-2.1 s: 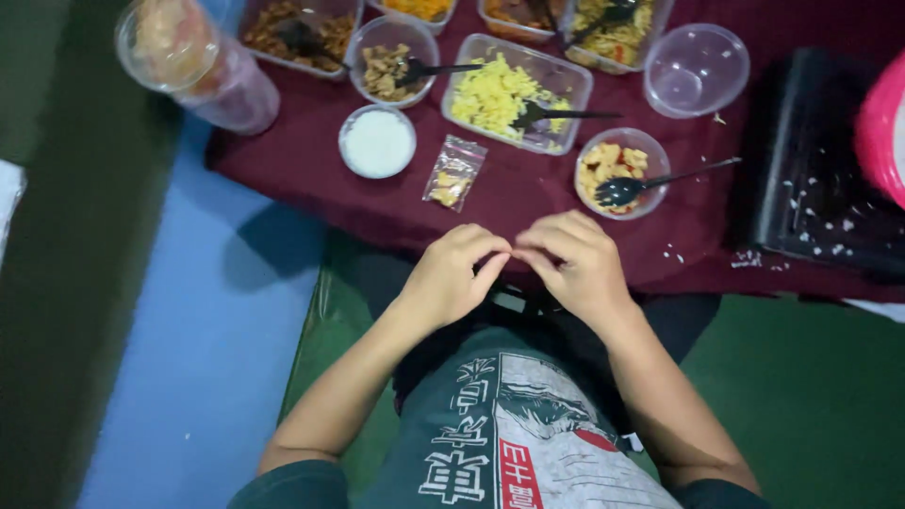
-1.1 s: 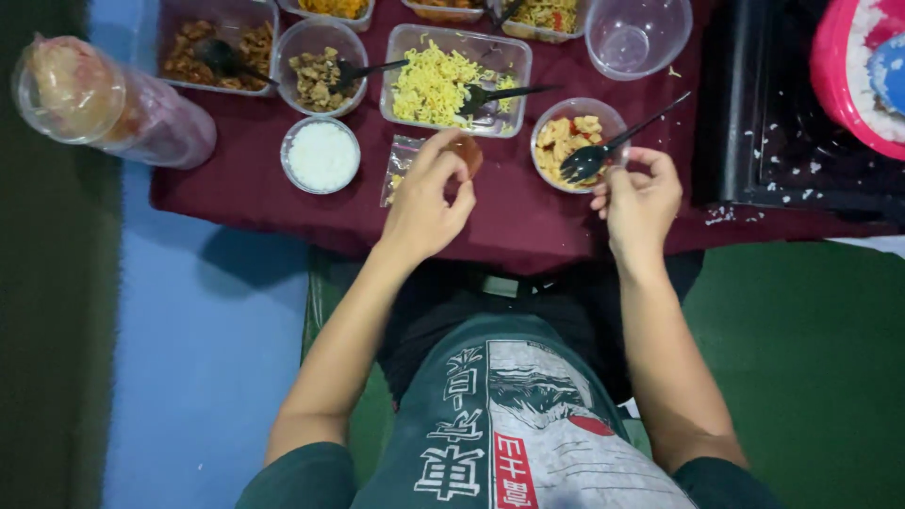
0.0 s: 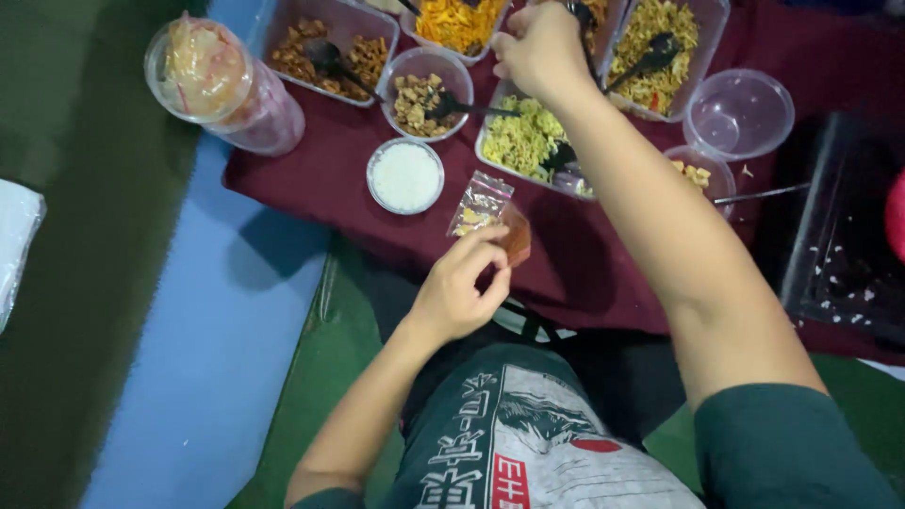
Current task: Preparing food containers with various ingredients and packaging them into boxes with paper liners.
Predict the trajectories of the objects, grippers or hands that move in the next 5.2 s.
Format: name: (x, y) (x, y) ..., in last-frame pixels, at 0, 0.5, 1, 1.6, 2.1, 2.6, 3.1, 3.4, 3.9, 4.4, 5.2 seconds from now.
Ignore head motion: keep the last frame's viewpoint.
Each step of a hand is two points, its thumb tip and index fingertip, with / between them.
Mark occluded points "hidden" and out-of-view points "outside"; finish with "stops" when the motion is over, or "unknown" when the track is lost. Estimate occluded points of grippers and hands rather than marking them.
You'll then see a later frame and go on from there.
small zip bag for orange shredded food: (516, 236) (481, 240) (483, 263) (489, 300) (465, 279) (559, 266) (591, 277) (601, 312) (603, 314) (554, 272) (519, 243)
rectangular tub of orange shredded food: (455, 20) outside (571, 167) (582, 268) (594, 269) stops
black plastic spork: hidden hidden (592, 294) (592, 294) (592, 294) (592, 294) (592, 294) (592, 294) (592, 294) (544, 294) (675, 285)
left hand: (505, 267)/(501, 269) (472, 265)/(471, 264) (470, 286)/(468, 290) (472, 309)/(472, 317) (435, 275)/(438, 269) (529, 273)/(531, 265) (602, 320)/(595, 314) (598, 309)/(588, 319) (587, 323)/(612, 323) (533, 269)/(542, 270) (505, 240)/(508, 242)
right hand: (497, 36)/(508, 28) (515, 37)/(524, 4) (665, 156)/(635, 166) (616, 236)/(624, 232) (509, 281)/(509, 270) (573, 306)/(589, 304) (609, 306)/(616, 304) (608, 312)/(614, 315) (618, 317)/(619, 308) (561, 269)/(558, 247) (697, 268)/(698, 277)

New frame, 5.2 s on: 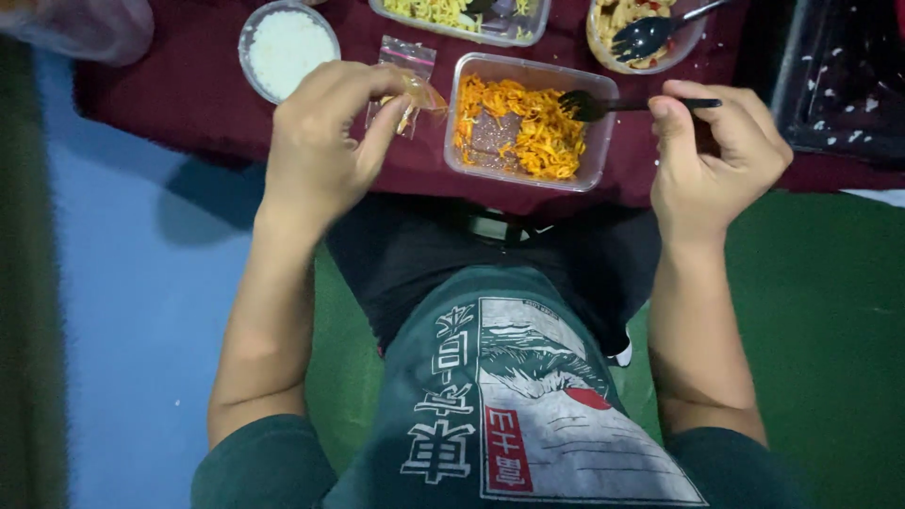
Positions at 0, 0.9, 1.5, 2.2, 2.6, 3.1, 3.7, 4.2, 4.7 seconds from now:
small zip bag for orange shredded food: (421, 95) (416, 106) (448, 108) (469, 100) (506, 102) (479, 96) (446, 90) (440, 82) (495, 117)
black plastic spork: (622, 105) (540, 112) (547, 106) (577, 96) (662, 92) (635, 98) (531, 130) (537, 127) (626, 78)
left hand: (403, 93)/(406, 95) (409, 111)/(406, 107) (438, 115)/(439, 116) (455, 99)/(453, 92) (510, 111)/(494, 105) (499, 114)/(502, 96) (428, 93)/(439, 81) (440, 91)/(438, 83) (501, 111)/(484, 110)
right hand: (658, 88)/(660, 103) (581, 107)/(584, 112) (586, 94)/(587, 102) (633, 87)/(626, 92) (721, 82)/(708, 90) (707, 79)/(694, 89) (563, 111)/(560, 115) (591, 102)/(588, 106) (687, 49)/(682, 59)

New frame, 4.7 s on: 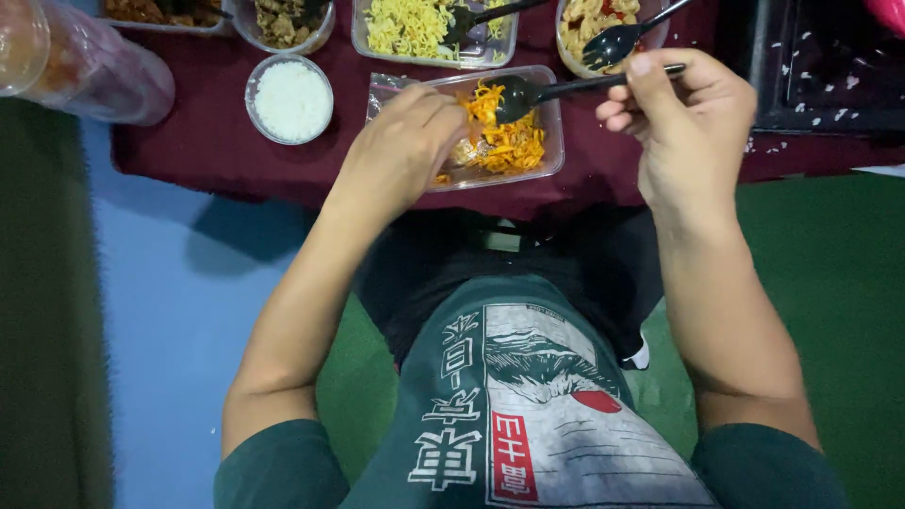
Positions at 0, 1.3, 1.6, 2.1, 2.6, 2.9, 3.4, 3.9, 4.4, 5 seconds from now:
small zip bag for orange shredded food: (468, 134) (467, 120) (480, 127) (480, 131) (481, 122) (479, 121) (479, 123) (480, 125) (475, 113) (479, 117)
black plastic spork: (571, 86) (549, 77) (545, 69) (532, 72) (550, 66) (544, 67) (535, 93) (522, 99) (581, 61) (564, 79)
left hand: (473, 129)/(457, 129) (468, 119)/(463, 107) (468, 133)/(475, 118) (474, 133)/(480, 117) (481, 121)/(478, 113) (478, 122)/(472, 115) stops
right hand: (635, 54)/(634, 63) (589, 44)/(586, 63) (565, 36)/(563, 52) (543, 36)/(548, 53) (571, 35)/(581, 46) (580, 30)/(584, 41) (563, 53)/(568, 67) (538, 72)/(544, 81) (623, 33)/(621, 56) (604, 53)/(602, 72)

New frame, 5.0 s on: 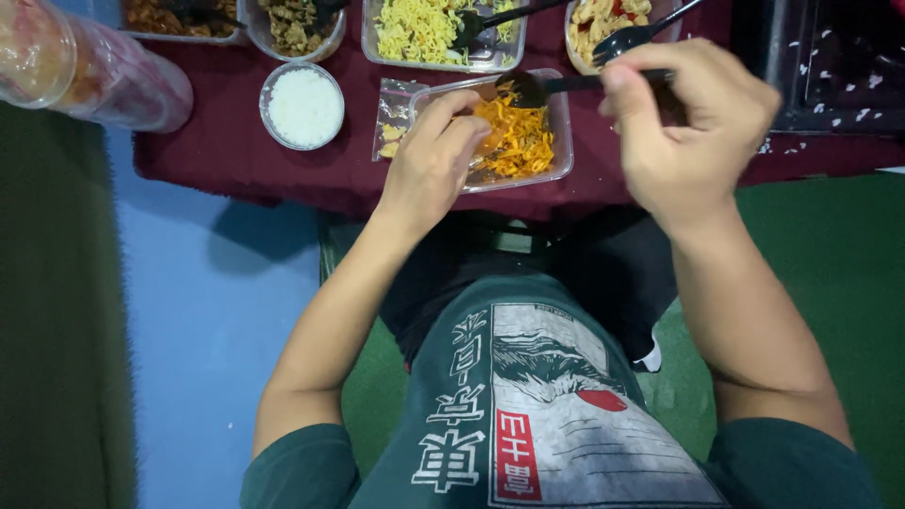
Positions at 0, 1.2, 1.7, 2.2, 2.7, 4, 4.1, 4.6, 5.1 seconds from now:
small zip bag for orange shredded food: (488, 120) (467, 101) (447, 101) (426, 96) (440, 95) (420, 100) (421, 98) (423, 103) (417, 107)
black plastic spork: (571, 83) (569, 98) (532, 121) (496, 133) (545, 113) (495, 144) (499, 141) (491, 146) (489, 157)
left hand: (484, 129)/(482, 126) (451, 95)/(448, 100) (439, 98)/(441, 90) (421, 102)/(419, 98) (424, 105)/(425, 100) (409, 107)/(407, 106) stops
right hand: (611, 57)/(610, 77) (624, 53)/(621, 65) (569, 100)/(571, 103) (536, 110)/(531, 114) (606, 91)/(604, 98) (538, 116)/(535, 121) (548, 111)/(545, 117) (532, 122)/(528, 131) (525, 130)/(521, 139)

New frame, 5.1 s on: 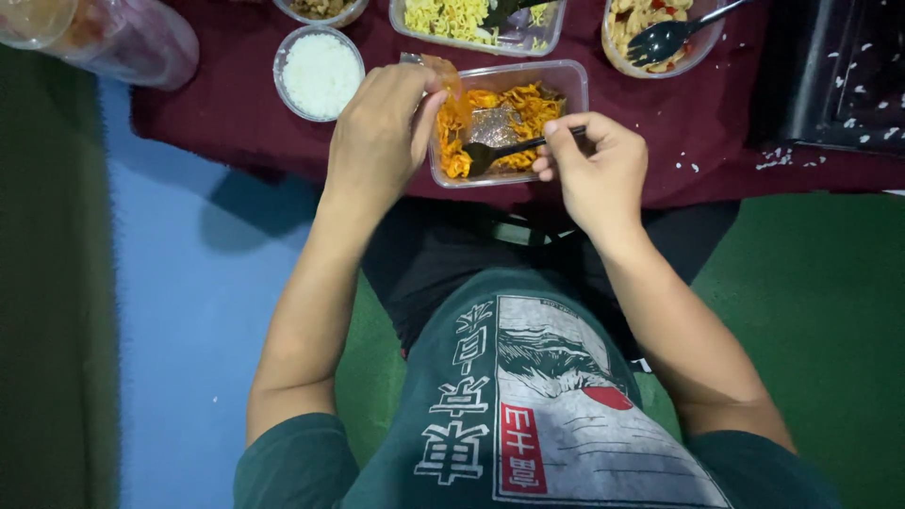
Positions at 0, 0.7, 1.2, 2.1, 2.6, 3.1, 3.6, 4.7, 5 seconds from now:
small zip bag for orange shredded food: (447, 88) (464, 94) (497, 113) (504, 100) (504, 70) (545, 124) (548, 159) (583, 130) (548, 139)
black plastic spork: (515, 147) (594, 114) (591, 71) (579, 70) (516, 149) stops
small round cup of white rice: (320, 73) (320, 73) (320, 73) (320, 73) (320, 73) (320, 73) (320, 73) (293, 73) (255, 83)
left hand: (439, 92)/(435, 90) (454, 101)/(454, 95) (494, 114)/(488, 105) (496, 115)/(485, 107) (488, 60)/(478, 66) (546, 135)/(541, 97) (543, 161)/(544, 151) (355, 86)/(258, 22) (473, 129)/(446, 83)
right hand: (552, 122)/(546, 131) (659, 96)/(655, 101) (653, 37)/(646, 55) (626, 38)/(629, 50) (601, 92)/(678, 17) (562, 123)/(567, 110) (549, 150)/(553, 145) (615, 95)/(622, 97) (577, 112)/(582, 110)

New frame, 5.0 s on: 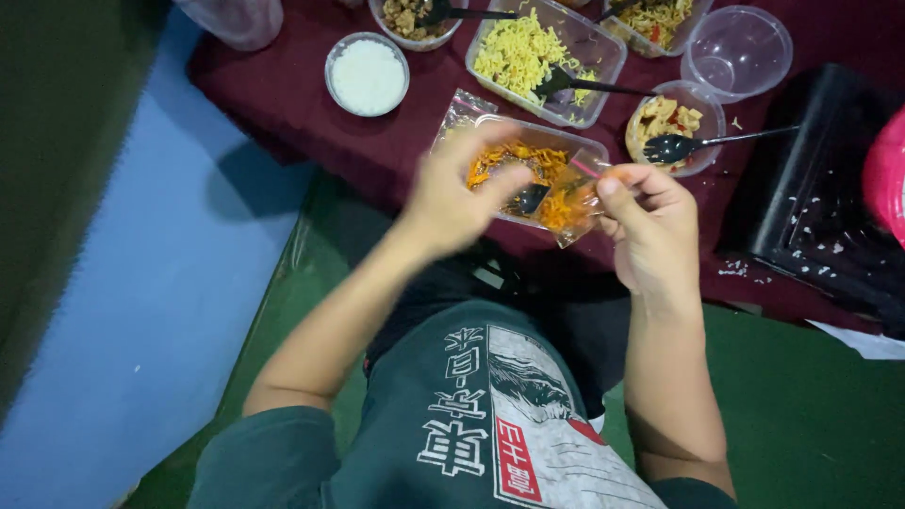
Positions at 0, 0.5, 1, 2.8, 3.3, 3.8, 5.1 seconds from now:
small zip bag for orange shredded food: (573, 198) (470, 126) (434, 99) (425, 118) stops
rectangular tub of orange shredded food: (534, 175) (534, 175) (534, 175) hidden hidden hidden outside
small round cup of white rice: (368, 75) (368, 75) (368, 75) (368, 75) (368, 75) (368, 75) (102, 63)
left hand: (520, 170)/(508, 126) (463, 117)/(462, 106) (456, 153)/(442, 125) unknown
right hand: (604, 182)/(607, 183) (590, 188)/(601, 178) (570, 239)/(580, 221) (645, 167)/(654, 166) (624, 202)/(629, 203) (585, 204)/(589, 208) (370, 131)/(385, 134)

